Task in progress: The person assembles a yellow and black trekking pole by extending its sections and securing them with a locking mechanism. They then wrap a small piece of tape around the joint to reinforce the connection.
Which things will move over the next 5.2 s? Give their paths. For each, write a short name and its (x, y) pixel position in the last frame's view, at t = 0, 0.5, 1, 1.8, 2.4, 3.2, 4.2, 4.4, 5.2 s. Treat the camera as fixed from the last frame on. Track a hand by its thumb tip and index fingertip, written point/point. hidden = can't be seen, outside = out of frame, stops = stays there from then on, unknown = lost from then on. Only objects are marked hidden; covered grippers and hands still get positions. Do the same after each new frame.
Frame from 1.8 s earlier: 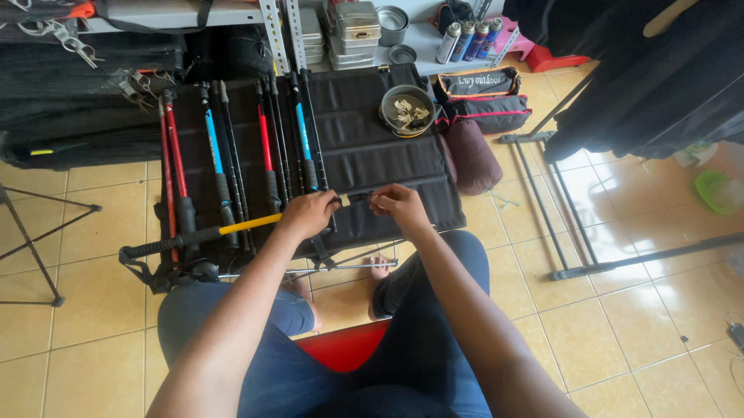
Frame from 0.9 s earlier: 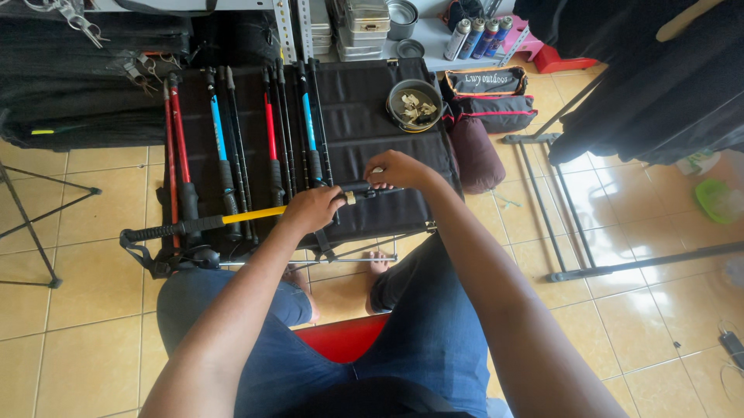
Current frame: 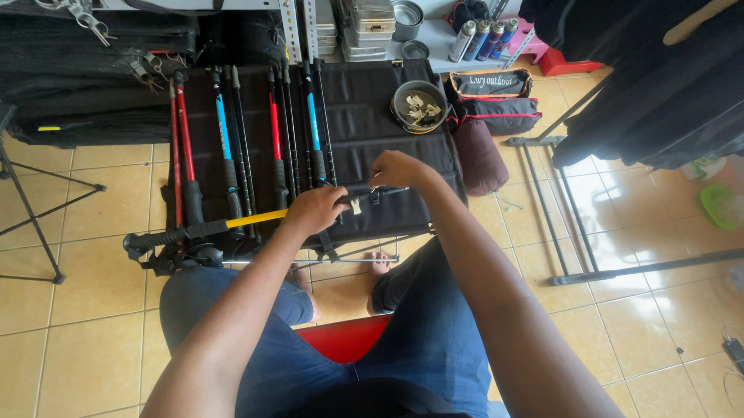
yellow and black trekking pole: (271, 215) (271, 214) (272, 212) (275, 208) (281, 210) (292, 206) (304, 202) (306, 201) (301, 206)
thin red pole section: (176, 163) (176, 163) (176, 163) (176, 163) (176, 163) (175, 162) (190, 159) (201, 158) (201, 154)
small beige lock lever: (377, 174) (377, 176) (374, 183) (374, 186) (381, 188) (384, 189) (391, 187) stops
left hand: (346, 206)/(348, 195) (348, 203)/(348, 191) (348, 202)/(347, 191) (348, 195)/(346, 190) (355, 204)/(356, 192) (192, 183)/(178, 177) (199, 184)/(201, 173) (206, 183)/(209, 171) (322, 190)/(326, 176)
right hand: (366, 185)/(371, 183) (365, 186)/(376, 184) (365, 193)/(372, 188) (372, 195)/(371, 180) (375, 194)/(375, 185) (381, 196)/(378, 186) (390, 191)/(386, 188) stops

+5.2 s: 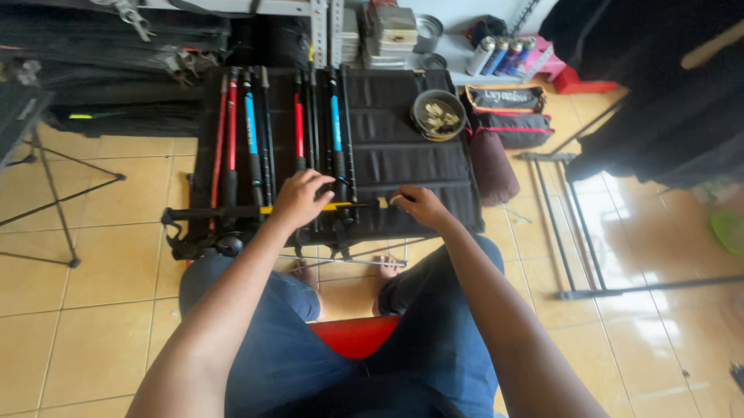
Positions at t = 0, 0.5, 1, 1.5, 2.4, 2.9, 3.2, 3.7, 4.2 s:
yellow and black trekking pole: (307, 208) (301, 210) (302, 209) (300, 210) (295, 204) (296, 216) (293, 208) stops
left hand: (329, 193)/(333, 181) (366, 212)/(377, 196) (368, 212)/(385, 199) (369, 212)/(386, 199) (371, 206)/(384, 199) (360, 212)/(353, 208) (356, 211)/(346, 207) stops
right hand: (394, 198)/(392, 198) (392, 202)/(389, 197) (394, 222)/(391, 198) (388, 214)/(391, 196) (386, 207)/(388, 194) (389, 206)/(392, 197) (390, 204)/(393, 196) (388, 193)/(389, 188) (394, 190)/(392, 186)

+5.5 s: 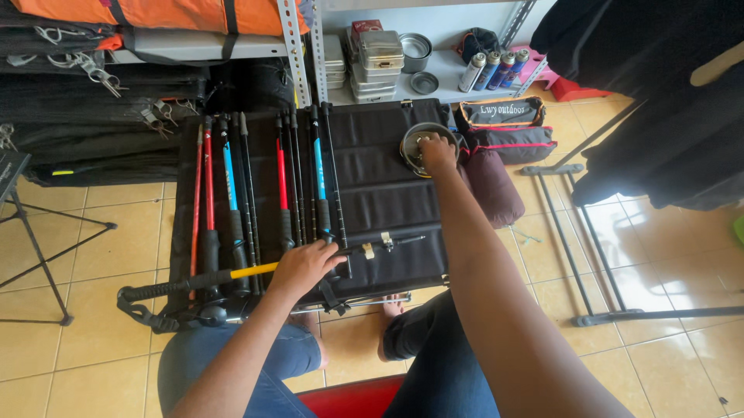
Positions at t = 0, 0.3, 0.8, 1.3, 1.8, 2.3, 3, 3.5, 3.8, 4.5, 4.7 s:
right hand: (423, 151)/(420, 147) (427, 150)/(427, 142) (405, 238)/(409, 230) (395, 255)/(391, 232) (393, 256)/(391, 235) (391, 262)/(390, 239) (404, 264)/(395, 230) (420, 244)/(411, 240) (430, 243)/(425, 242) (412, 226)/(411, 249) (411, 225)/(413, 250)

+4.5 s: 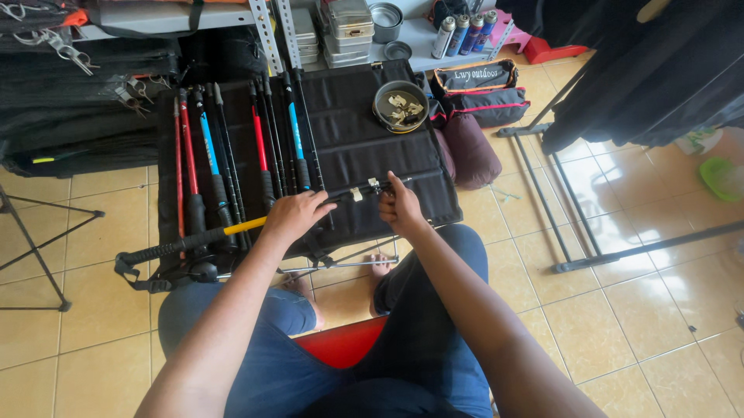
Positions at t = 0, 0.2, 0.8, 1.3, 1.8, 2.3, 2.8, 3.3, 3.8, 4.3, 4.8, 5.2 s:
left hand: (332, 207)/(326, 199) (333, 207)/(325, 199) (358, 202)/(378, 181) (352, 197)/(370, 173) (347, 193)/(366, 171) stops
right hand: (390, 171)/(390, 193) (388, 171)/(392, 194) (391, 174)/(400, 196) (393, 205)/(385, 211) (376, 196)/(380, 188) (375, 189)/(379, 188) (375, 187)/(376, 186) (375, 186)/(375, 186) (375, 184)/(374, 184) (375, 182)/(375, 183) (383, 177)/(370, 186) (379, 181)/(377, 183)

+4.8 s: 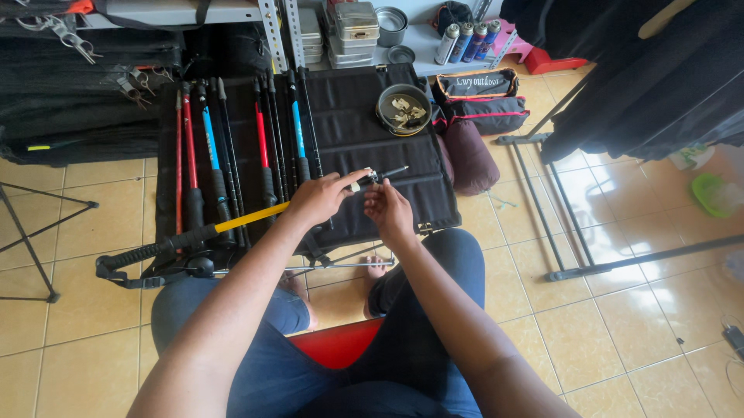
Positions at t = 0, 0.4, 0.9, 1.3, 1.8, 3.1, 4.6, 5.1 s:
right hand: (385, 179)/(372, 187) (381, 183)/(379, 185) (376, 184)/(373, 187) (382, 181)/(372, 191) (373, 186)/(371, 188) stops

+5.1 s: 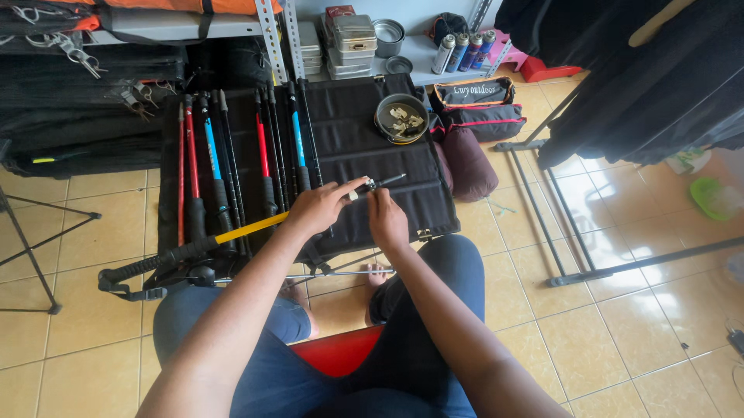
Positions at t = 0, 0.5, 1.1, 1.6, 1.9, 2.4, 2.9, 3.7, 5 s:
small beige lock lever: (370, 181) (369, 181) (368, 182) (369, 180) (370, 180) (365, 180) (363, 182) (369, 182) (370, 199)
left hand: (347, 199)/(366, 178) (346, 200)/(366, 178) (346, 200)/(365, 179) (347, 200)/(366, 178) (347, 199)/(367, 178) (344, 200)/(363, 178) (350, 204)/(352, 186) (352, 202)/(352, 189) (347, 213)/(350, 198)
right hand: (367, 195)/(374, 200) (375, 189)/(367, 196) (375, 187)/(365, 198) (375, 187)/(365, 197) (376, 187)/(366, 195) (387, 179)/(392, 177) (366, 179)/(364, 182) (367, 198)/(371, 179) (390, 156)/(391, 158)

